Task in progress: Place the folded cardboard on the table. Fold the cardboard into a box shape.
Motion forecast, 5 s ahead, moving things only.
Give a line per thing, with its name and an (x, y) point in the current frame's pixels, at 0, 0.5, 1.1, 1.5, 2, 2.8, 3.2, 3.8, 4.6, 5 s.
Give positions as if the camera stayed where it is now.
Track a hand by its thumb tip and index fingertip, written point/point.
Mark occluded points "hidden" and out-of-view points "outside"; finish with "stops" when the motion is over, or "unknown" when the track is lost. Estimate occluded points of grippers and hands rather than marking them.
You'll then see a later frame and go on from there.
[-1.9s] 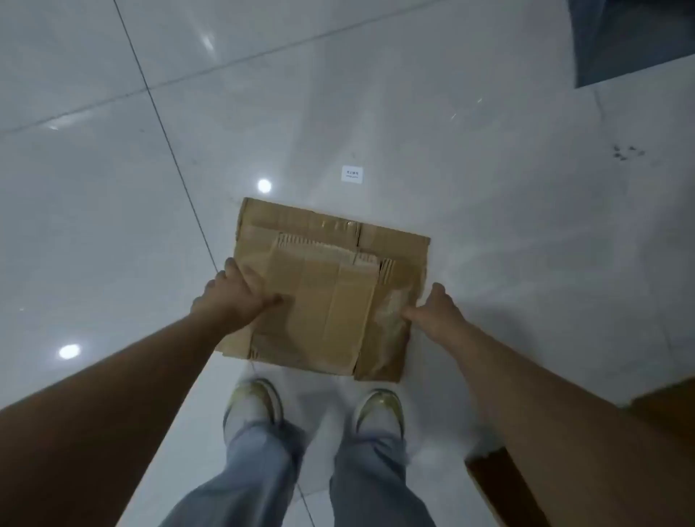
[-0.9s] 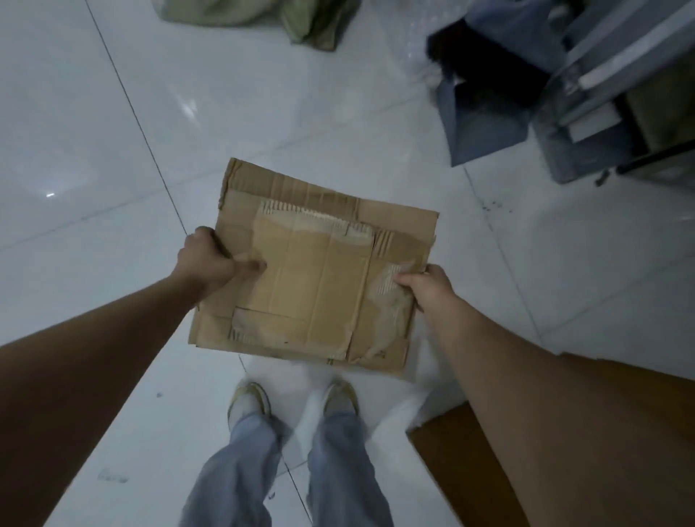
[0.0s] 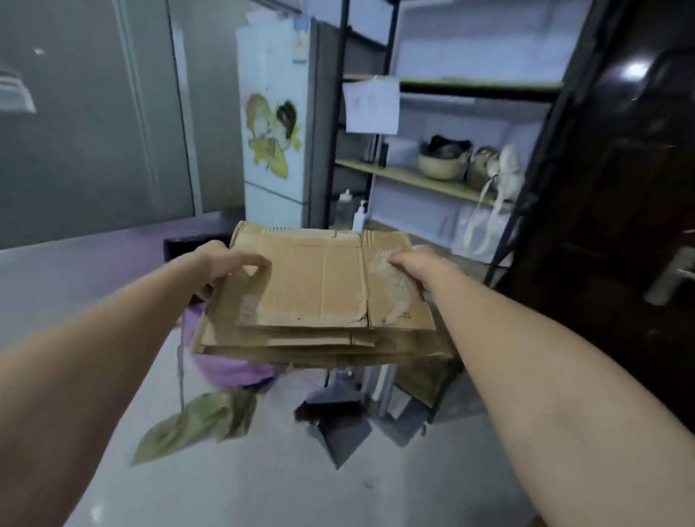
stack of flattened cardboard: (324, 302) (621, 349) hidden hidden hidden hidden hidden hidden hidden hidden
small cardboard box: (335, 279) outside hidden hidden hidden hidden hidden hidden hidden hidden
left hand: (271, 266)/(241, 277) (550, 226)/(478, 211) unknown
right hand: (377, 260)/(397, 264) outside unknown

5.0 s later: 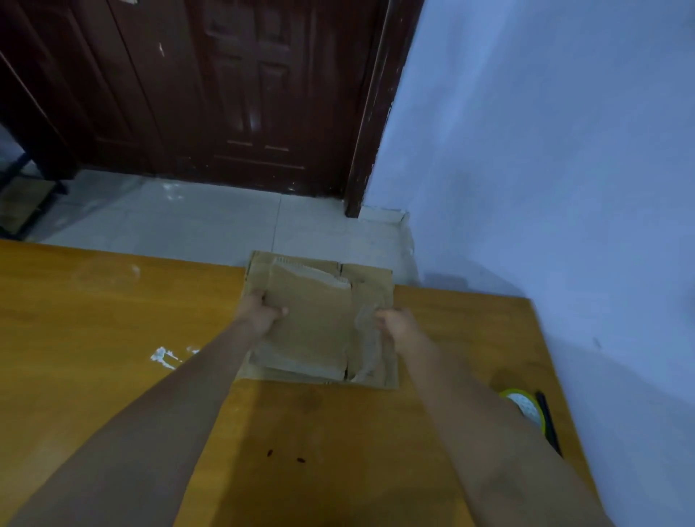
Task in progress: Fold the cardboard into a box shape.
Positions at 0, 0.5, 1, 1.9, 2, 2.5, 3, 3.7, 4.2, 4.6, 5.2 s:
small cardboard box: (323, 323) (364, 342) (397, 433) (387, 490) (387, 491) (398, 511) (380, 482) (423, 492) (409, 451) (400, 467) (395, 454)
left hand: (287, 307)/(269, 294) (312, 326)/(300, 301) (347, 451)/(330, 386) (352, 460)/(348, 420) (352, 462)/(347, 418) (345, 444)/(355, 429) (347, 437)/(325, 406) (342, 415)/(366, 434) (324, 419)/(346, 414) (345, 453)/(324, 476) (344, 459)/(321, 397)
right hand: (373, 313)/(384, 314) (431, 322)/(438, 328) (481, 389)/(450, 395) (437, 465)/(441, 430) (427, 471)/(433, 435) outside/(476, 428) (420, 491)/(417, 456) (508, 432)/(466, 450) (498, 440)/(463, 446) (471, 465)/(453, 450) (436, 488)/(458, 435)

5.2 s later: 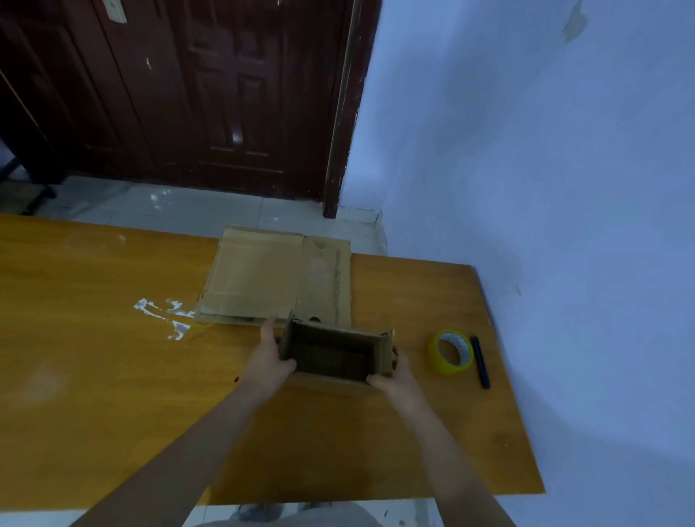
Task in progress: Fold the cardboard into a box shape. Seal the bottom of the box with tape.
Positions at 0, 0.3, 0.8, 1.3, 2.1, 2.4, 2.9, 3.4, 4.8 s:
yellow tape roll: (450, 352) (450, 352) (450, 352) (450, 352) (450, 352) (450, 352) (450, 352) (453, 348) (365, 326)
left hand: (294, 361)/(275, 316) (298, 365)/(297, 317) (319, 355)/(308, 335) (322, 352)/(307, 337) (313, 350)/(300, 311) (315, 348)/(320, 330) (324, 342)/(318, 332) (321, 344)/(314, 329) (359, 289)/(353, 290)
right hand: (365, 376)/(387, 344) (366, 361)/(365, 342) (375, 313)/(387, 311) (389, 341)/(393, 331) (371, 341)/(365, 329) (364, 359)/(367, 332) (421, 359)/(427, 352) (450, 363)/(442, 350) (374, 362)/(374, 350)

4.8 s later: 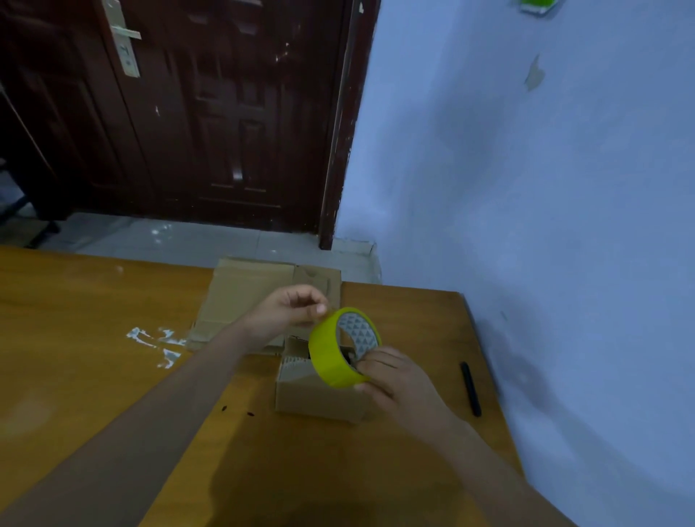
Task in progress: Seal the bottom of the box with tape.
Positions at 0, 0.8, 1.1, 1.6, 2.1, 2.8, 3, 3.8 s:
yellow tape roll: (344, 347) (340, 315) (350, 330) (362, 313) (362, 310) (416, 313) (450, 305) (410, 319)
left hand: (335, 308)/(332, 311) (311, 300)/(304, 295) (321, 310)/(314, 288) (312, 281)/(328, 289) (326, 301)/(331, 295) (336, 297)/(342, 285) (351, 316)/(356, 309) (319, 325)/(314, 324)
right hand: (352, 380)/(353, 370) (350, 348)/(361, 302) (353, 322)/(355, 310) (363, 323)/(367, 289) (359, 327)/(362, 290) (426, 319)/(420, 292) (464, 312)/(468, 275) (431, 324)/(428, 309)

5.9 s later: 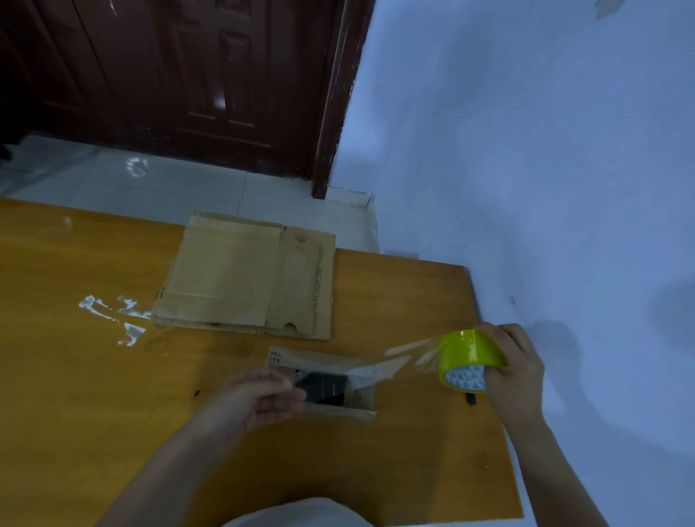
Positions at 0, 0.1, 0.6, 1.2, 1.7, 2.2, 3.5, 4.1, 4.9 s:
small cardboard box: (320, 389) (320, 389) (321, 376) (318, 376) (318, 375) (321, 376) (317, 375) (317, 373) (297, 373)
yellow tape roll: (470, 361) (468, 361) (471, 361) (410, 374) (396, 382) (391, 385) (388, 384) (387, 383) (361, 404)
left hand: (289, 385)/(296, 388) (288, 382)/(294, 389) (303, 365)/(298, 374) (261, 353)/(258, 364) (253, 356)/(283, 360) (261, 354)/(271, 362) (260, 364)/(253, 367) (265, 368)/(270, 373) (260, 333)/(245, 334)
right hand: (498, 366)/(477, 326) (494, 369)/(471, 328) (495, 371)/(474, 330) (434, 389)/(415, 353) (416, 409)/(401, 365) (419, 416)/(395, 370) (405, 417)/(392, 371) (407, 412)/(390, 371) (352, 413)/(359, 378)

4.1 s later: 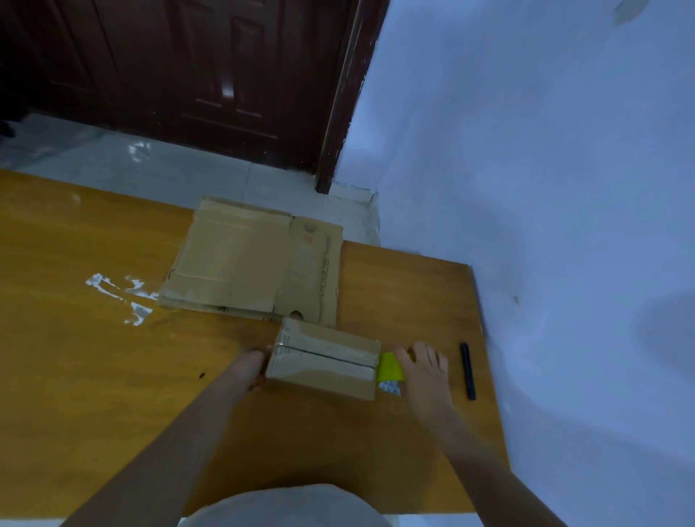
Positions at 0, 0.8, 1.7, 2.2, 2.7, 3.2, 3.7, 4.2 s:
small cardboard box: (324, 360) (305, 358) (315, 364) (315, 363) (313, 362) (321, 368) (324, 369) (332, 366)
yellow tape roll: (392, 373) (368, 392) (361, 401) (366, 409) (375, 430) (374, 437) (374, 441) (380, 439)
left hand: (272, 353)/(277, 359) (269, 317)/(253, 318) (344, 378)/(316, 362) (345, 402)/(314, 361) (322, 415)/(335, 365) (361, 435)/(338, 391) (383, 443)/(326, 390) (388, 441)/(333, 382)
right hand: (410, 402)/(396, 361) (358, 400)/(366, 366) (352, 413)/(361, 384) (355, 416)/(365, 380) (357, 428)/(367, 390) (373, 434)/(360, 418) (408, 399)/(400, 390) (460, 365)/(462, 367)

